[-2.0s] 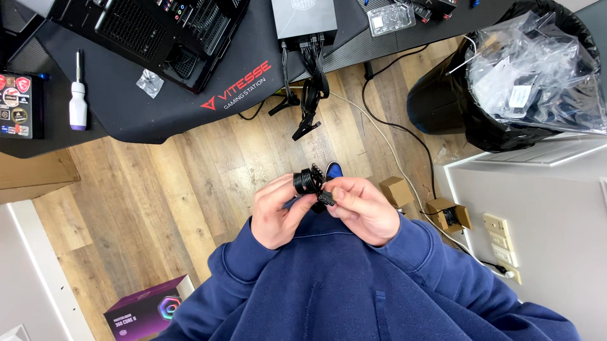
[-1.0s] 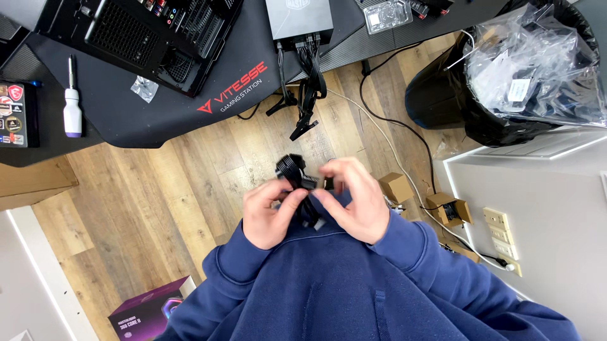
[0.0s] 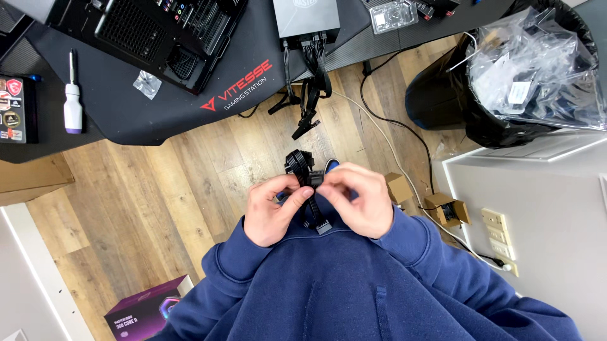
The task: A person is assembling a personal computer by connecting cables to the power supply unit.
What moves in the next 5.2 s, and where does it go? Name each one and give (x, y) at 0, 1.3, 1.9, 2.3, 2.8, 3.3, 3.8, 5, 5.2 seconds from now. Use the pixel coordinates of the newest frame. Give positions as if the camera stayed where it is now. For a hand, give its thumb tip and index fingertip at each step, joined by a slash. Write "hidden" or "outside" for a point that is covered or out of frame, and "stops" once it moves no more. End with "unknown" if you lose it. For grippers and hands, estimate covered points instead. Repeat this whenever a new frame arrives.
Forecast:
black modular power cable: (305, 182) (302, 184) (332, 187) (330, 179) (336, 182) (338, 175) (313, 164) (293, 91) (295, 90)
grey Cooler Master power supply: (306, 14) (306, 14) (306, 14) (306, 14) (306, 14) (306, 14) (306, 14) (293, 5) (292, 8)
left hand: (312, 188)/(302, 193) (308, 187)/(300, 189) (328, 209)/(321, 191) (303, 195)/(304, 184) (232, 192)/(232, 191) (209, 211)/(232, 211) (311, 185)/(293, 153) (301, 61)/(301, 62) (300, 59)/(301, 62)
right hand: (322, 186)/(319, 183) (389, 162)/(383, 147) (339, 184)/(333, 180) (351, 173)/(349, 166) (494, 128)/(488, 123) (463, 124)/(456, 130) (316, 165)/(318, 156) (274, 29)/(270, 26) (272, 29)/(272, 30)

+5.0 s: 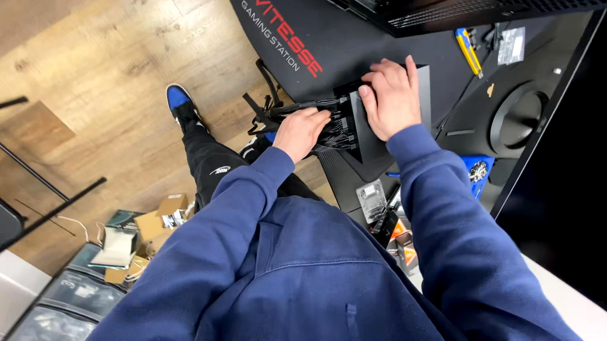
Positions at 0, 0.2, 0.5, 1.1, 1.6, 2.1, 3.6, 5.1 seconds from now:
black modular power cable: (289, 112) (291, 114) (291, 115) (293, 116) (292, 117) (293, 117) (299, 124) hidden
left hand: (328, 119)/(326, 117) (329, 118)/(326, 119) (330, 119)/(325, 121) (329, 119)/(332, 118) (330, 121)/(331, 119) (330, 119)/(331, 116) (299, 141)/(299, 123) outside
right hand: (363, 87)/(366, 78) (363, 86)/(362, 83) (363, 85)/(363, 82) (363, 87)/(363, 82) (363, 87)/(362, 83) (364, 87)/(362, 83) (402, 132)/(420, 116) (327, 110)/(329, 98)

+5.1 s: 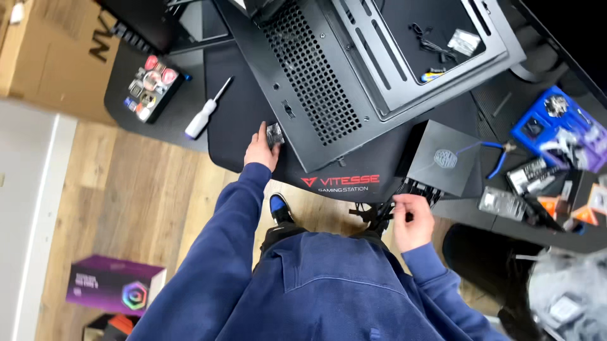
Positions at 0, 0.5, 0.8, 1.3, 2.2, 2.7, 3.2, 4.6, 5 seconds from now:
small clear bag of screws: (274, 134) (260, 194) (346, 223) (420, 230) (437, 167) (470, 141) stops
left hand: (276, 146)/(266, 126) (280, 199)/(270, 190) (352, 244)/(347, 225) (423, 236)/(414, 227) (441, 169)/(434, 168) (468, 139)/(461, 138) (468, 139)/(463, 135) stops
right hand: (404, 203)/(398, 198) (362, 240)/(359, 234) (363, 227)/(357, 231) (438, 222)/(436, 231) (434, 205)/(436, 203) (430, 193)/(431, 194) (433, 192)/(435, 191) (414, 186)/(405, 195) (425, 191)/(408, 189)

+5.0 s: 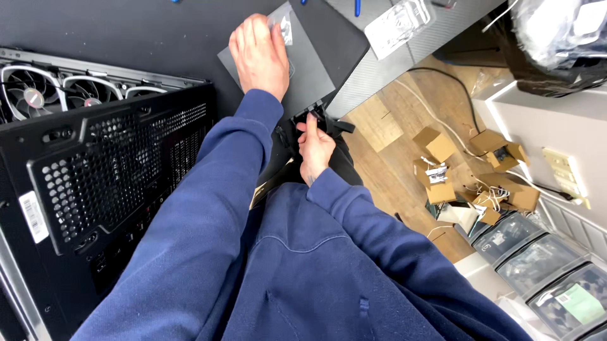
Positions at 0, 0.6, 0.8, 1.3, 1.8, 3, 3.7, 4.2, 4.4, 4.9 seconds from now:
grey Cooler Master power supply: (285, 64) (278, 72) (278, 72) (278, 72) (278, 72) (278, 72) (278, 72) (278, 72) (278, 72) (288, 76)
small clear bag of screws: (284, 27) (271, 17) (309, 130) (274, 240) (246, 199) (249, 135) (227, 151) (234, 89) stops
scrap of clear plastic: hidden hidden hidden hidden (309, 326) (353, 199) (357, 169) (338, 61) (332, 26) (332, 26)
left hand: (274, 27)/(268, 25) (273, 26)/(269, 28) (309, 121)/(301, 137) (279, 227)/(288, 244) (265, 201)/(269, 202) (257, 144)/(249, 149) (236, 154)/(233, 158) (251, 112)/(222, 98) (261, 132)/(243, 120) (288, 104)/(260, 103)
right hand: (311, 114)/(298, 126) (308, 128)/(302, 133) (328, 133)/(321, 126) (270, 228)/(288, 253) (322, 309)/(342, 309) (343, 166)/(363, 200) (349, 136)/(347, 162) (328, 38)/(333, 12) (333, 48)/(339, 13) (299, 87)/(319, 54)

